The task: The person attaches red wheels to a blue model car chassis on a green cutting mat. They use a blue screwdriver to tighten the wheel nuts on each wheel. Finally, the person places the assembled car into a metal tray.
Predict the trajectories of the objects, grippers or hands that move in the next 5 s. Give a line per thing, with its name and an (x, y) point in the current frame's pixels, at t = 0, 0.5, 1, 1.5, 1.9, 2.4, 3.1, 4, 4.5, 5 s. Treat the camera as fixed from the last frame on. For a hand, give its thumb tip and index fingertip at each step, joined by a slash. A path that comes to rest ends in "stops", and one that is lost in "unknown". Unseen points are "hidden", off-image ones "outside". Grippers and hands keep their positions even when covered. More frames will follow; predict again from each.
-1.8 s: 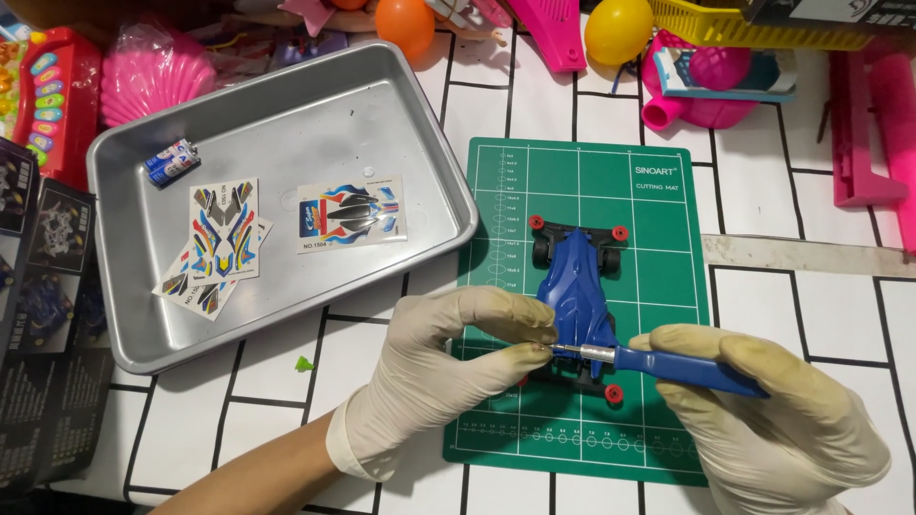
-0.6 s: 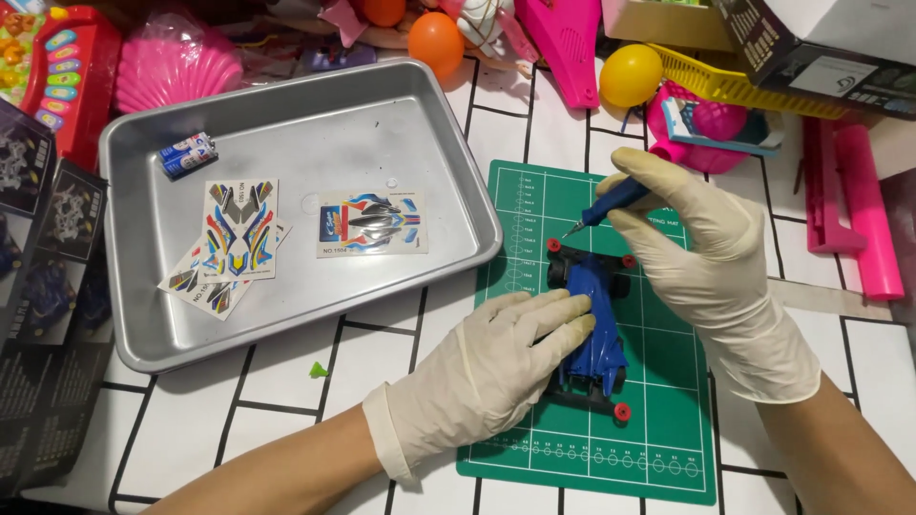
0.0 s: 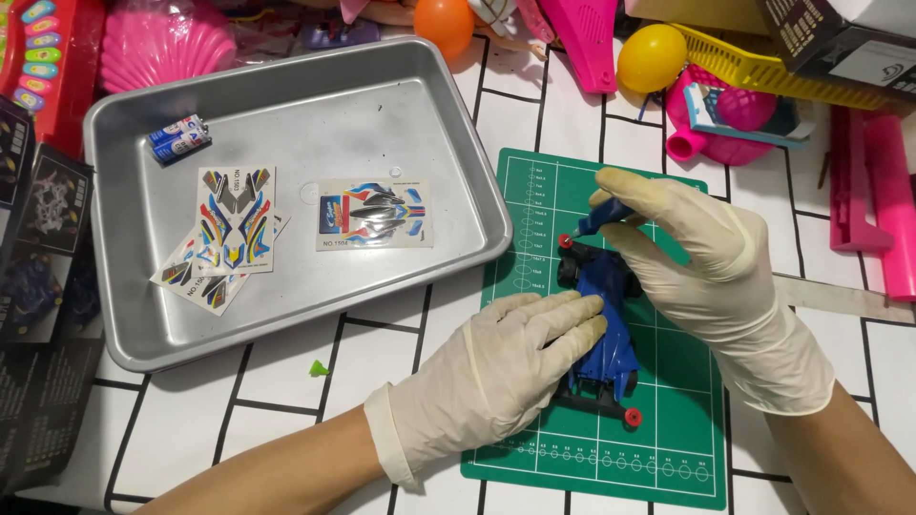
right hand: (609, 212)/(604, 181) (605, 218)/(600, 184) (598, 221)/(600, 185) (588, 216)/(610, 182) (578, 225)/(616, 186) (578, 232)/(608, 169) (607, 230)/(608, 177) (602, 230)/(616, 176) (607, 225)/(620, 170) (604, 231)/(618, 164)

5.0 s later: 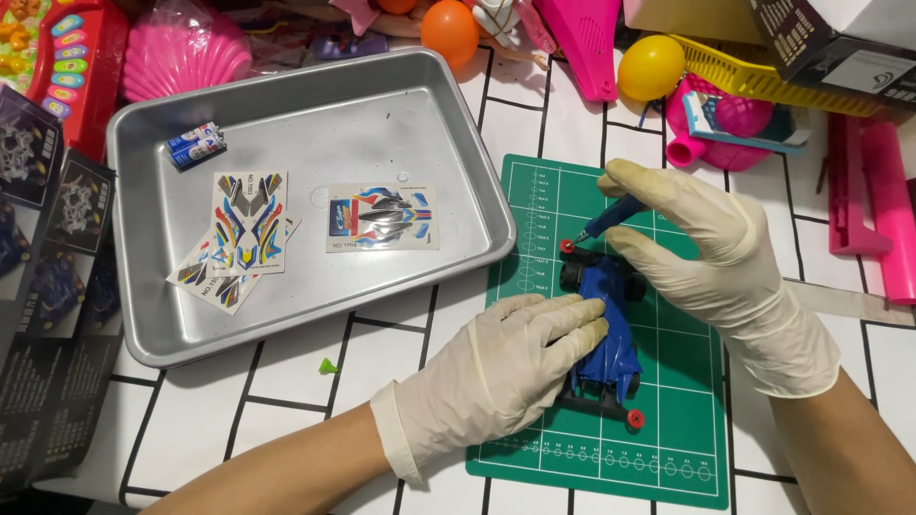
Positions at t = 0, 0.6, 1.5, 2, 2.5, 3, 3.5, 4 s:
blue screwdriver: (610, 219) (609, 221) (638, 220) (771, 306) (815, 332) (790, 382) (723, 411) (715, 415)
tiny metal screw: (388, 114) (388, 114) (388, 114) (389, 101) (389, 93) (475, 189) (647, 381) (641, 381)
left hand: (567, 363)/(605, 325) (566, 364)/(606, 326) (583, 362)/(619, 321) (377, 114)/(389, 87) (383, 98)/(392, 86) (584, 332)/(639, 288) (629, 364)/(640, 319) (613, 361)/(638, 312)
right hand: (605, 232)/(617, 167) (605, 227)/(609, 179) (616, 234)/(639, 174) (756, 309)/(799, 261) (798, 337)/(848, 294) (801, 400)/(824, 367) (728, 436)/(748, 406) (721, 439)/(743, 407)

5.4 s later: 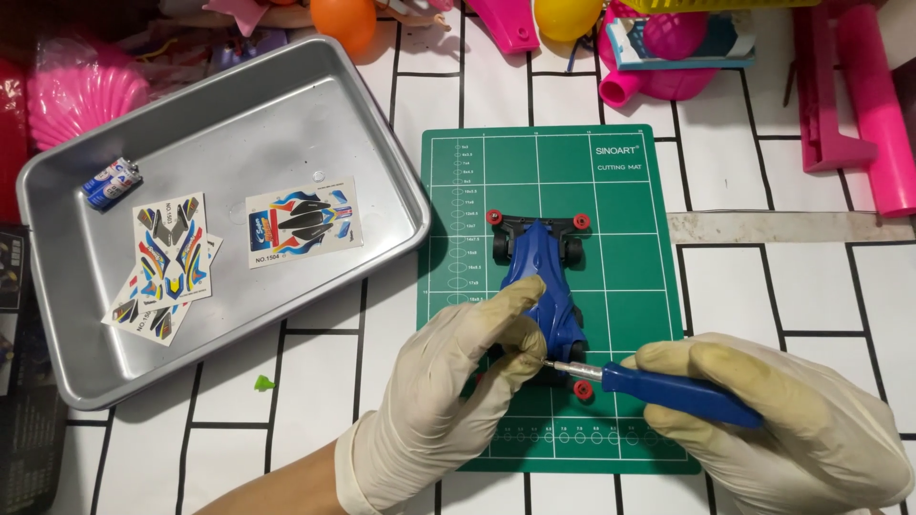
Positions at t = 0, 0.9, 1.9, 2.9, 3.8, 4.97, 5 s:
blue screwdriver: (654, 389) (661, 394) (671, 385) (662, 395) (649, 386) (633, 390) (633, 390)
tiny metal screw: (547, 363) (550, 365) (546, 370) (551, 376) (585, 386) stops
left hand: (520, 340)/(540, 282) (534, 339)/(529, 292) (548, 355)/(528, 310) (536, 356)/(537, 328) (563, 396)/(578, 343) (581, 387)/(578, 333) (581, 387)/(577, 333)
right hand: (659, 429)/(673, 328) (643, 439)/(670, 344) (671, 411)/(691, 327) (666, 404)/(647, 358) (644, 382)/(651, 333) (633, 390)/(617, 343) (633, 390)/(616, 344)

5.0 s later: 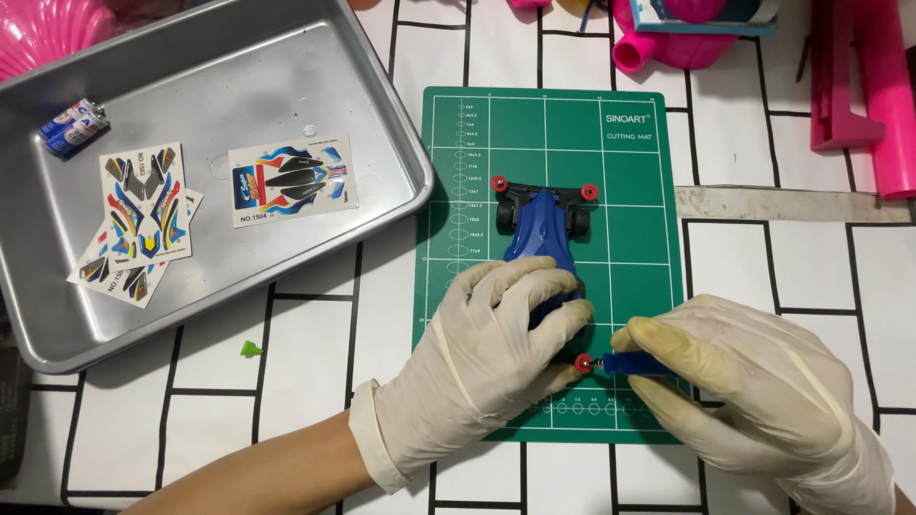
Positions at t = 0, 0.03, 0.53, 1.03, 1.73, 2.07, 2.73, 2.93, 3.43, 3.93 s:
blue screwdriver: (637, 365) (637, 365) (624, 372) (609, 370) stops
left hand: (580, 361)/(581, 306) (579, 362)/(581, 306) (579, 364)/(579, 306) (573, 359)/(580, 307) (574, 348)/(581, 307) (575, 347)/(581, 306) (576, 351)/(580, 306) (577, 346)/(579, 307) (579, 338)/(580, 307) (574, 344)/(580, 306)
right hand: (634, 364)/(624, 317) (634, 365)/(624, 317) (625, 369)/(606, 344) (615, 380)/(626, 357) (612, 374)/(621, 355) (610, 379)/(617, 352) (609, 381)/(620, 355) (616, 369)/(620, 357) (618, 384)/(623, 349) (609, 404)/(623, 363)

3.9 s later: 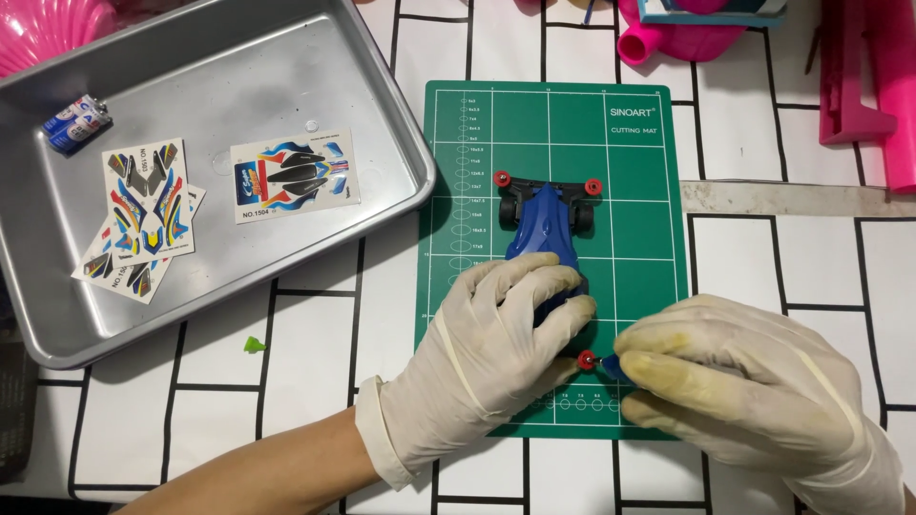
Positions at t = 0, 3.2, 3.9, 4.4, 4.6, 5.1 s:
blue screwdriver: (614, 368) (779, 212) (785, 187) (753, 203) (767, 201) (767, 201)
sticker sheet with yellow, blue and gray decals: (147, 202) (185, 207) (188, 175) stops
sticker sheet with yellow, blue and gray decals: (123, 267) (143, 237) (134, 242) (103, 232) stops
sticker sheet with black and blue flame decals: (293, 176) (227, 138) (241, 137) stops
left hand: (578, 340)/(584, 302) (187, 216)/(135, 128) (103, 163)/(110, 132) (120, 124)/(77, 74) (455, 296)/(433, 214) (566, 290)/(519, 172)
right hand: (613, 401)/(628, 360) (773, 228)/(796, 209) (779, 187)/(815, 208) (769, 187)/(795, 184) (914, 83)/outside outside

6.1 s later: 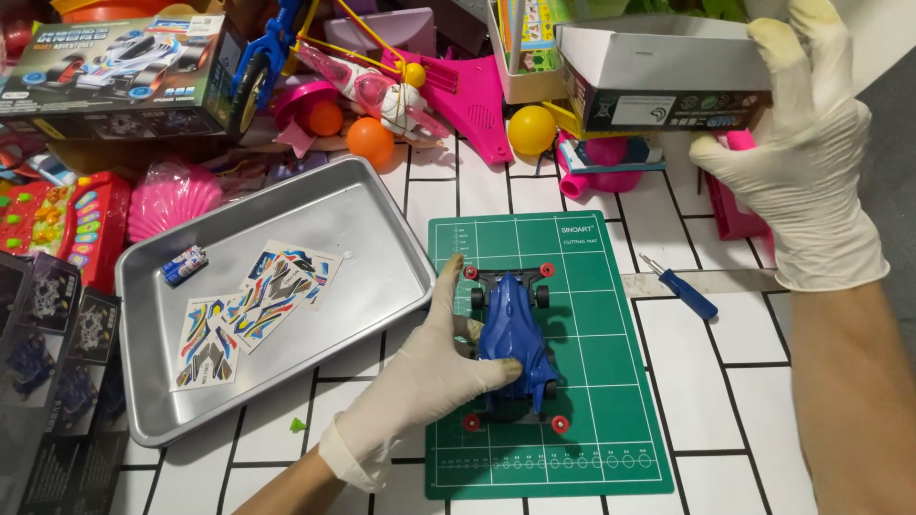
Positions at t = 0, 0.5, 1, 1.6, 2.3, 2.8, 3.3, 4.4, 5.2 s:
blue model car: (512, 343) (332, 295) (345, 251) (541, 294) (554, 289) (545, 294) stops
open cardboard box: (670, 72) (622, 205) (535, 332) stops
sticker sheet with yellow, blue and gray decals: (268, 302) (268, 302) (268, 302) (268, 302) (268, 302) (268, 302) (268, 302) (483, 315) (551, 383)
left hand: (519, 366)/(459, 251) (315, 323)/(245, 212) (337, 270)/(265, 151) (537, 308)/(503, 203) (576, 292)/(536, 209) (353, 226)/(341, 184) (283, 346)/(241, 305) (458, 297)/(473, 268) (465, 322)/(439, 268)
right hand: (717, 127)/(758, 29) (674, 307)/(753, 257) (581, 442)/(579, 423) (678, 264)/(689, 225) (648, 294)/(659, 258) (659, 292)/(662, 262) (650, 301)/(655, 268) (660, 296)/(665, 268) (663, 297)/(669, 264)

